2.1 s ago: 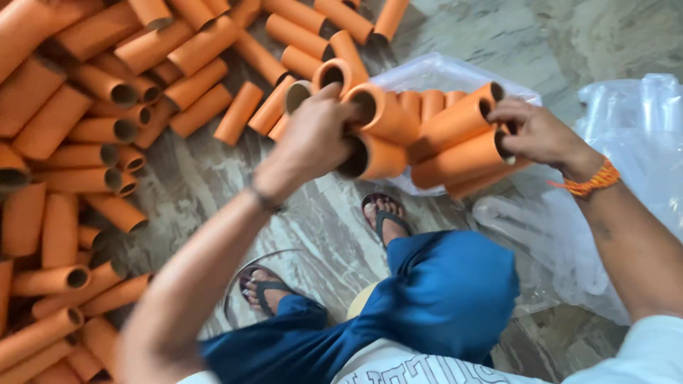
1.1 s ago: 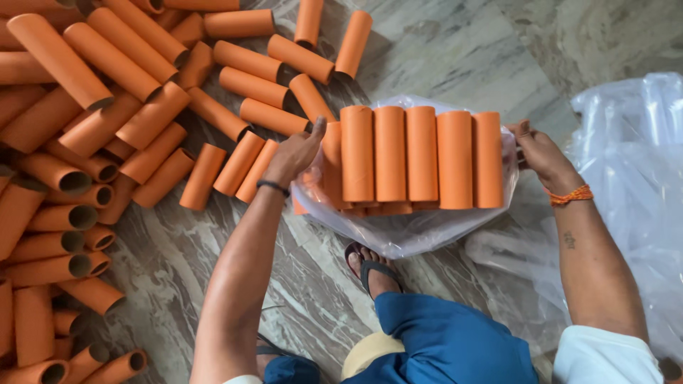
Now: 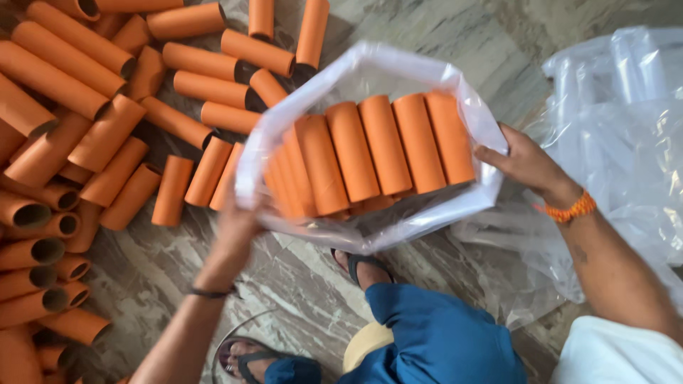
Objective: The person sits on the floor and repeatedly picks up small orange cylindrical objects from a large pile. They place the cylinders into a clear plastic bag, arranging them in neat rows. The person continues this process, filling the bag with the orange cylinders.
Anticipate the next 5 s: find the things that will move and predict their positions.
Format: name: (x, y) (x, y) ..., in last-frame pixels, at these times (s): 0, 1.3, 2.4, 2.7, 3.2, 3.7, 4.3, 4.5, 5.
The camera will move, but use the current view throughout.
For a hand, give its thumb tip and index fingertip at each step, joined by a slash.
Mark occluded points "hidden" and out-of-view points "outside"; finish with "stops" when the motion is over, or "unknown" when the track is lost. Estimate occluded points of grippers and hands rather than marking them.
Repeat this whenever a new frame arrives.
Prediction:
clear plastic bag: (368, 149) (372, 151) (380, 159) (322, 121) stops
bunch of orange tubes: hidden hidden hidden hidden outside outside outside outside (16, 364)
bunch of orange tubes: hidden hidden hidden hidden hidden outside outside outside (35, 248)
left hand: (265, 198)/(246, 171) (215, 178)/(211, 157) (202, 193)/(198, 169) outside outside outside outside (20, 326)/outside outside
right hand: (480, 151)/(478, 138) (256, 212)/(245, 205) (258, 235)/(242, 213) (200, 222)/(179, 200) outside outside outside outside (105, 251)/(94, 245)

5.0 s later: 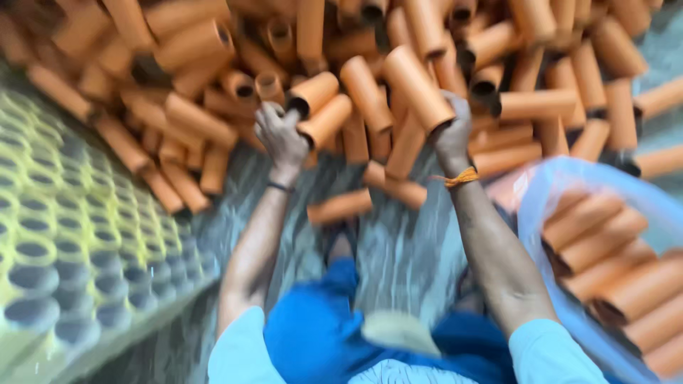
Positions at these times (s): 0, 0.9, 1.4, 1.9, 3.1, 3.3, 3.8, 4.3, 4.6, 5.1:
bunch of orange tubes: (318, 109) (253, 215) (324, 216) (342, 215) (285, 180) (312, 218) (293, 136) (279, 219) (289, 215) (462, 247)
bunch of orange tubes: (418, 91) (417, 226) (447, 200) (424, 198) (387, 132) (405, 135) (407, 166) (419, 194) (427, 210) (611, 313)
left hand: (300, 135)/(297, 125) (229, 224)/(220, 210) (300, 221)/(303, 215) (321, 229)/(320, 221) (264, 204)/(267, 195) (285, 235)/(289, 224) (278, 170)/(276, 165) (287, 239)/(289, 227) (301, 218)/(307, 213) (418, 263)/(454, 252)
right hand: (430, 138)/(431, 127) (441, 241)/(432, 230) (450, 216)/(434, 208) (433, 216)/(423, 206) (396, 162)/(394, 153) (418, 163)/(411, 156) (423, 184)/(412, 179) (441, 210)/(428, 200) (433, 226)/(419, 215) (650, 366)/(662, 333)

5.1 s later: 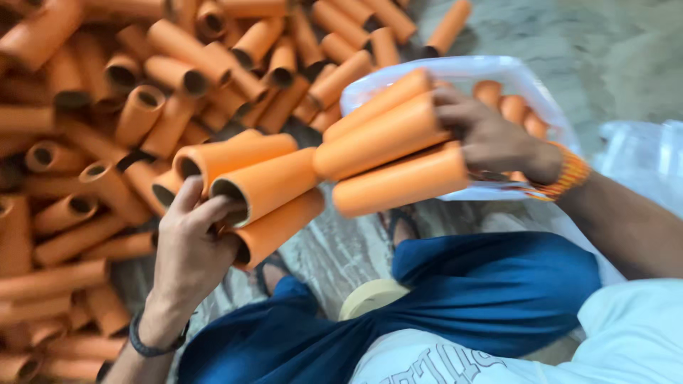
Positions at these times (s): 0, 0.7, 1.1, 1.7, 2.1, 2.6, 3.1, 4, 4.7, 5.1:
clear plastic bag: (470, 123) (470, 123) (470, 123) (490, 109) (494, 121) (511, 100) (483, 114) (513, 103) (548, 97) (479, 97)
bunch of orange tubes: (245, 192) (435, 76) (459, 80) (459, 80) (459, 80) (459, 80) (459, 80) (459, 80) hidden hidden
bunch of orange tubes: (390, 144) (538, 85) (560, 96) (560, 96) (560, 96) (560, 96) (550, 101) (557, 104) (539, 98) (539, 98)
left hand: (225, 233)/(240, 203) (451, 158)/(456, 137) (409, 60)/(388, 43) (430, 17)/(417, 11) (417, 97)/(408, 89) (412, 67)/(414, 14) (594, 151)/(618, 117) (543, 138)/(548, 114) (438, 48)/outside (377, 34)/(371, 35)
right hand: (435, 158)/(420, 131) (483, 158)/(493, 138) (609, 137)/(629, 123) (615, 89)/(623, 94) (585, 173)/(581, 156) (648, 156)/(635, 146) (648, 144)/(645, 136) (666, 148)/(663, 131) (525, 152)/(553, 104) (454, 125)/(447, 98)

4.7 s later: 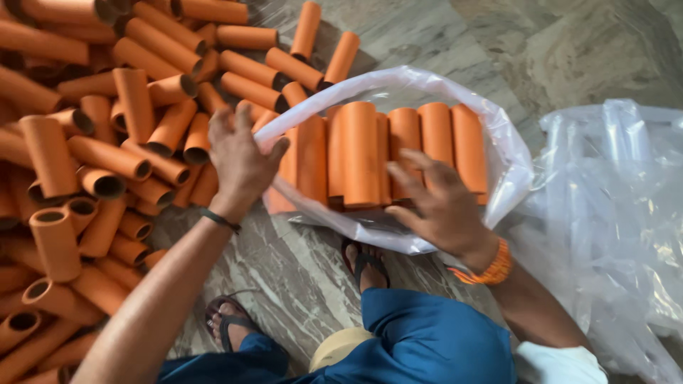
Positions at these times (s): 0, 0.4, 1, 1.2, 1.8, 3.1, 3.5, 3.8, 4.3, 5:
clear plastic bag: (393, 160) (375, 153) (403, 130) stops
bunch of orange tubes: hidden hidden hidden hidden (170, 290) (136, 293) (163, 291) (183, 312) (197, 263) (172, 295)
bunch of orange tubes: hidden hidden hidden hidden (253, 209) (138, 193) (164, 162) (130, 154) (151, 180) (177, 166)
left hand: (286, 137)/(252, 100) (234, 135)/(237, 134) (236, 139)/(235, 129) (173, 218)/(152, 198) (162, 321)/(143, 305) (146, 312)/(146, 306) (165, 319)/(164, 308) (170, 343)/(161, 337) (170, 292)/(161, 283) (137, 340)/(139, 322)
right hand: (394, 214)/(396, 167) (310, 208)/(291, 187) (259, 169)/(252, 157) (247, 186)/(226, 171) (248, 223)/(228, 219) (98, 219)/(91, 205) (147, 183)/(143, 178) (127, 159)/(124, 166) (155, 219)/(132, 193) (155, 206)/(122, 197)

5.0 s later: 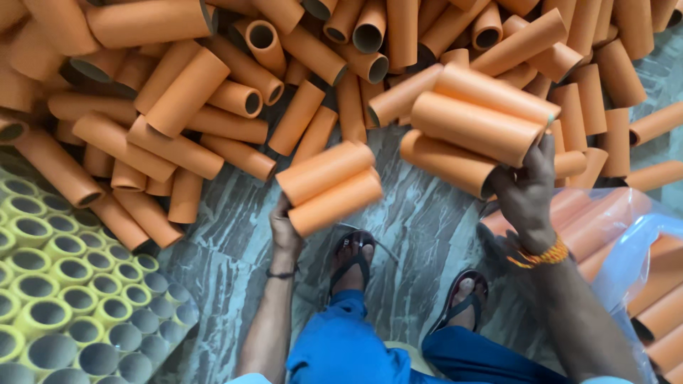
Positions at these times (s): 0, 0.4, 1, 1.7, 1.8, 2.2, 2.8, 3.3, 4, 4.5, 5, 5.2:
clear plastic bag: (608, 272) (608, 272) (608, 272) (608, 272) (608, 272) (608, 272) (540, 274) (585, 299) (612, 317) (632, 321) (658, 360) (681, 382)
bunch of orange tubes: (329, 188) (323, 167) (454, 237) outside outside outside stops
bunch of orange tubes: (475, 126) (425, 226) (546, 301) outside outside (673, 359) (673, 359) (673, 359) (673, 359) (673, 359) outside (643, 365)
left hand: (290, 199)/(303, 187) (302, 197)/(306, 183) (428, 264)/(465, 256) (671, 365)/outside outside outside/(677, 189) (666, 205)/(622, 191) (624, 250)/(608, 250) (662, 289)/(667, 267) outside outside outside
right hand: (494, 173)/(496, 145) (440, 261)/(429, 243) outside (629, 375)/(657, 373) outside outside outside outside outside outside outside outside

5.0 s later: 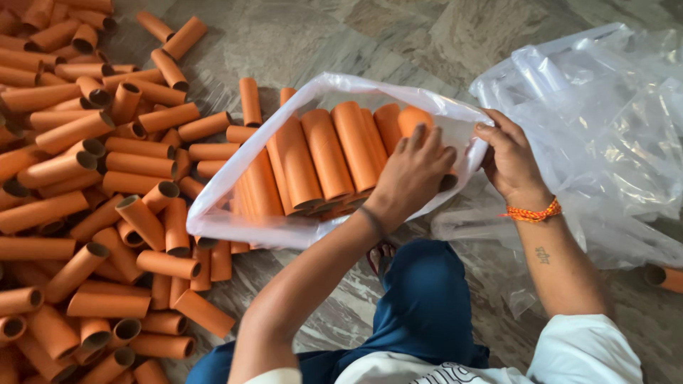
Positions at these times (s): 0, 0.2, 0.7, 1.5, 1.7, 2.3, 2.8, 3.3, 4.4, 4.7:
clear plastic bag: (336, 165) (340, 163) (336, 156) (331, 150) (349, 136) (316, 164) stops
bunch of orange tubes: (390, 139) (390, 141) (369, 131) (369, 131) (369, 131) hidden hidden hidden hidden hidden
bunch of orange tubes: hidden hidden hidden hidden hidden (185, 311) (187, 373) outside outside (298, 350)
bunch of orange tubes: hidden hidden hidden hidden hidden hidden (144, 293) (129, 362) (150, 328) (137, 330)
left hand: (442, 166)/(444, 148) (448, 158)/(445, 142) (238, 174)/(196, 153) (194, 161)/(194, 151) (210, 147)/(212, 135) (187, 327)/(163, 319) outside outside outside (285, 383)/(288, 375)
right hand: (483, 127)/(473, 113) (473, 136)/(465, 115) (373, 191)/(359, 148) (217, 214)/(198, 183) (254, 164)/(246, 154) (178, 268)/(153, 269) (156, 293)/(150, 290) (146, 347)/(145, 348) (150, 317)/(155, 313) (155, 318)/(155, 319)

